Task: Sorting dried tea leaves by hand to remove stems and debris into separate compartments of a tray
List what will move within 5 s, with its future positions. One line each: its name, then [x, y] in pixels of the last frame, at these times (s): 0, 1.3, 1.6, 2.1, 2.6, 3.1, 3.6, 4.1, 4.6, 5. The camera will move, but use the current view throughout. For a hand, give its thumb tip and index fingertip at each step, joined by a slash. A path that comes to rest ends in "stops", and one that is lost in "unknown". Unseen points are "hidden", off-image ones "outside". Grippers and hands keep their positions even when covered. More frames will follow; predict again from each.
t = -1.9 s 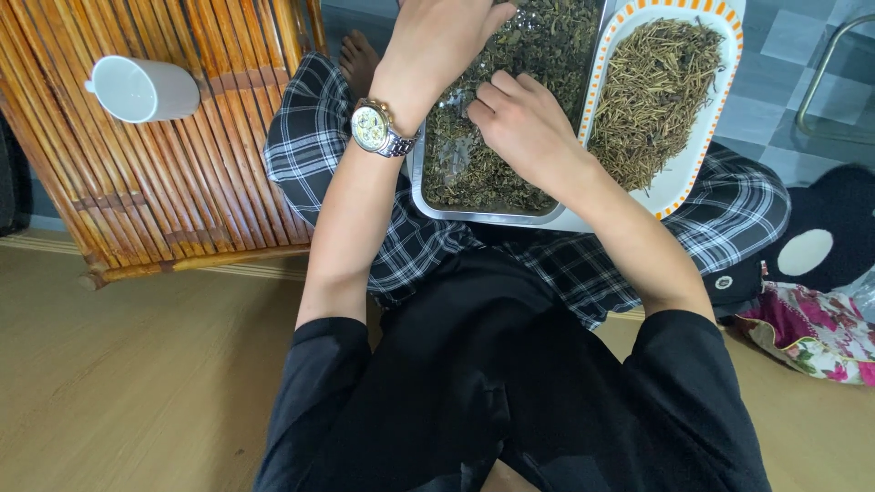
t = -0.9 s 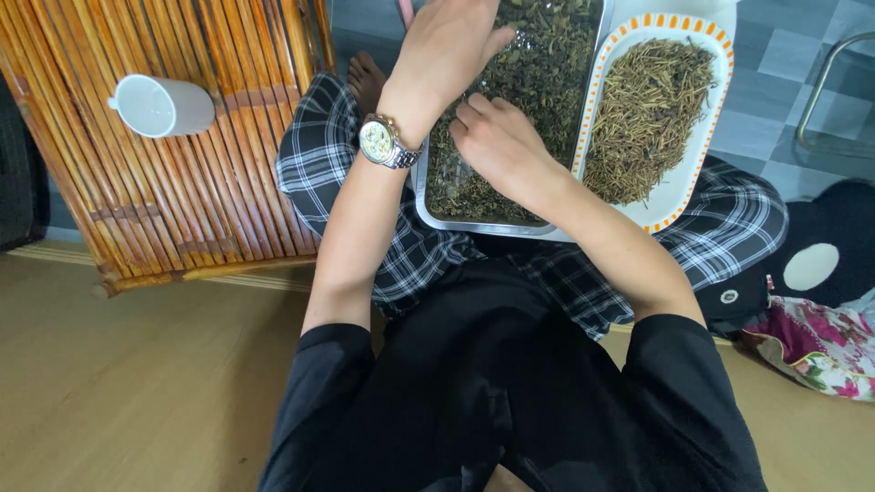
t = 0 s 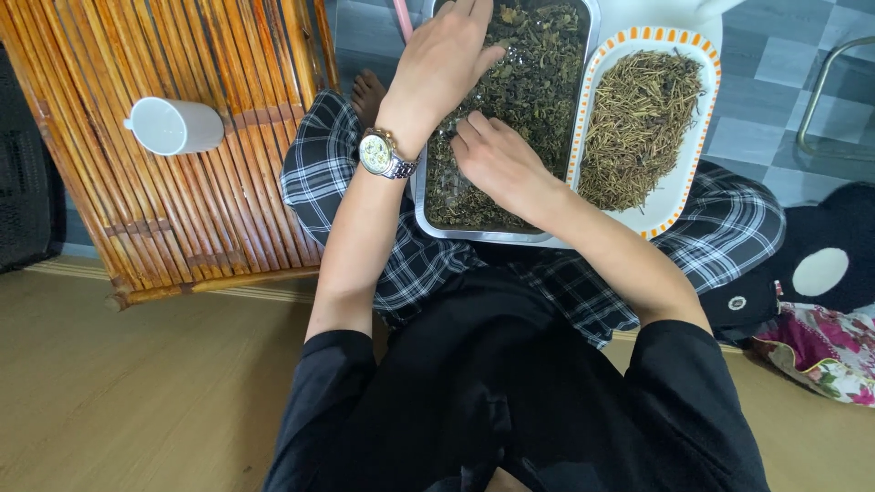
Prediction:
left hand: [498, 49]/outside [579, 109]/[564, 115] [574, 111]/[563, 117] [566, 110]/[560, 117] [573, 125]/[568, 117] [460, 56]/[472, 23] [449, 90]/[466, 39] [479, 30]/[488, 25] [428, 51]/[433, 32] [409, 105]/[425, 68]
right hand: [480, 153]/[466, 147] [569, 108]/[578, 105] [582, 109]/[593, 110] [607, 112]/[618, 108] [572, 118]/[578, 115] [618, 94]/[626, 89] [612, 97]/[623, 90] [609, 99]/[621, 89] stops

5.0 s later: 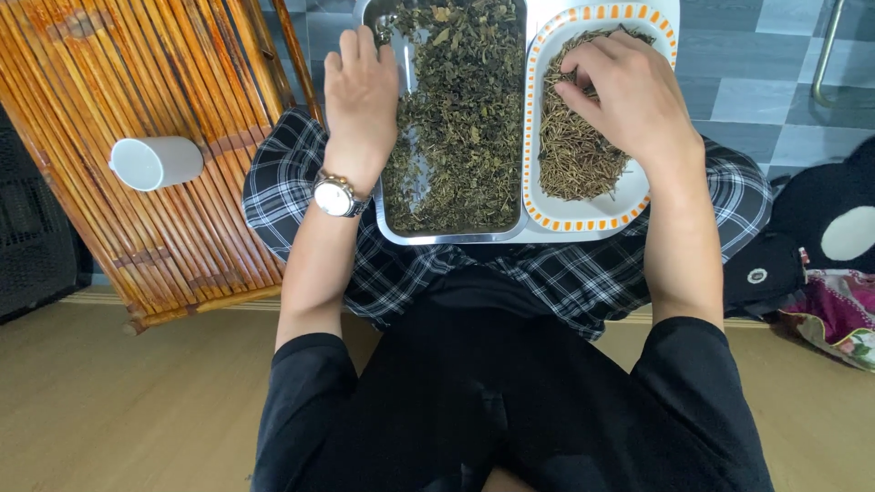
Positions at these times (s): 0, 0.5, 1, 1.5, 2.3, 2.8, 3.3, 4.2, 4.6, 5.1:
left hand: [368, 110]/[377, 71] [383, 77]/[404, 73] [406, 78]/[403, 54] [403, 66]/[401, 53] [397, 62]/[398, 76] [395, 63]/[402, 76] [396, 66]/[401, 62] [396, 72]/[409, 57] [396, 83]/[410, 57] [391, 55]/[402, 61]

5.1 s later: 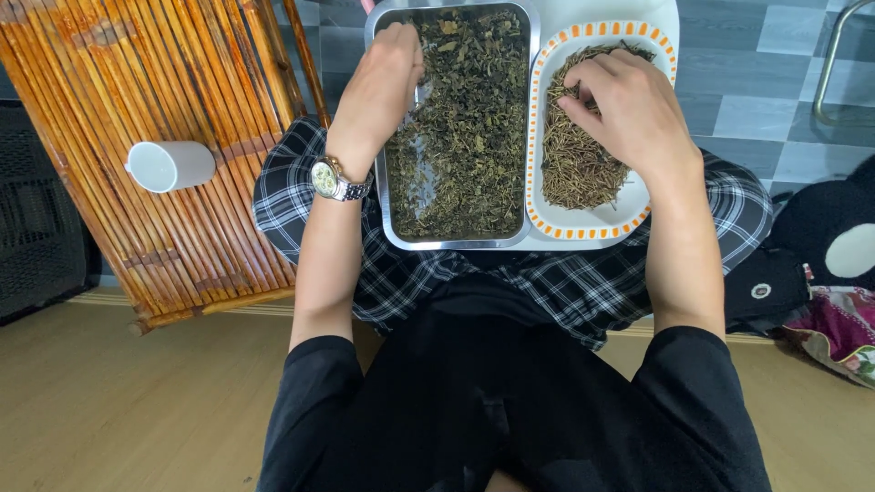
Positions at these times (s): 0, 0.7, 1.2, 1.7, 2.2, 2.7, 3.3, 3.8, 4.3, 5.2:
left hand: [403, 67]/[414, 73] [404, 94]/[419, 79] [445, 70]/[445, 96] [522, 108]/[504, 112] [526, 110]/[512, 113] [498, 211]/[511, 86] [464, 146]/[515, 86] [471, 73]/[475, 70] [474, 74]/[467, 73] [478, 96]/[483, 109]
right hand: [563, 100]/[572, 89] [563, 102]/[570, 87] [545, 100]/[556, 93] [520, 113]/[530, 109] [527, 112]/[535, 113] [597, 89]/[597, 96] [589, 90]/[591, 96] [581, 94]/[589, 99] [569, 95]/[579, 90] [517, 115]/[527, 96]

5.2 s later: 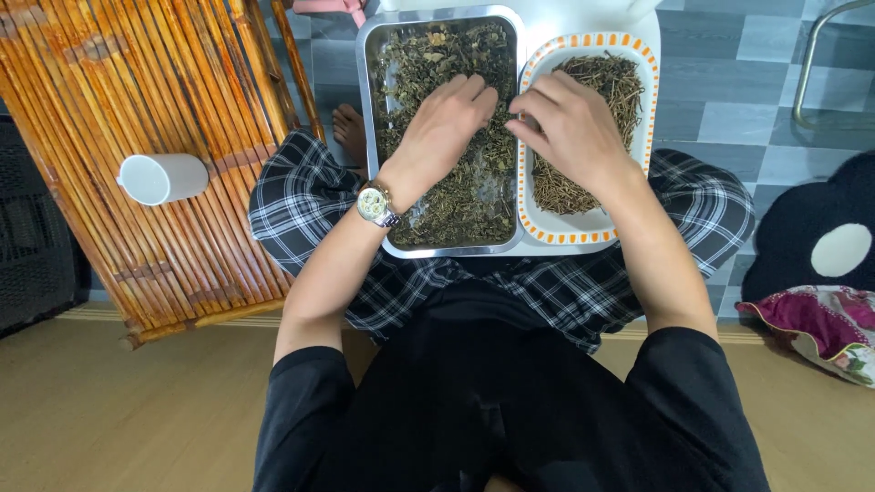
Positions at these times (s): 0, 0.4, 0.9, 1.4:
left hand: [470, 108]/[475, 122] [502, 128]/[487, 127] [438, 94]/[429, 87] [448, 132]/[467, 91]
right hand: [509, 126]/[518, 109] [500, 125]/[502, 118] [584, 98]/[584, 104] [567, 96]/[577, 98]

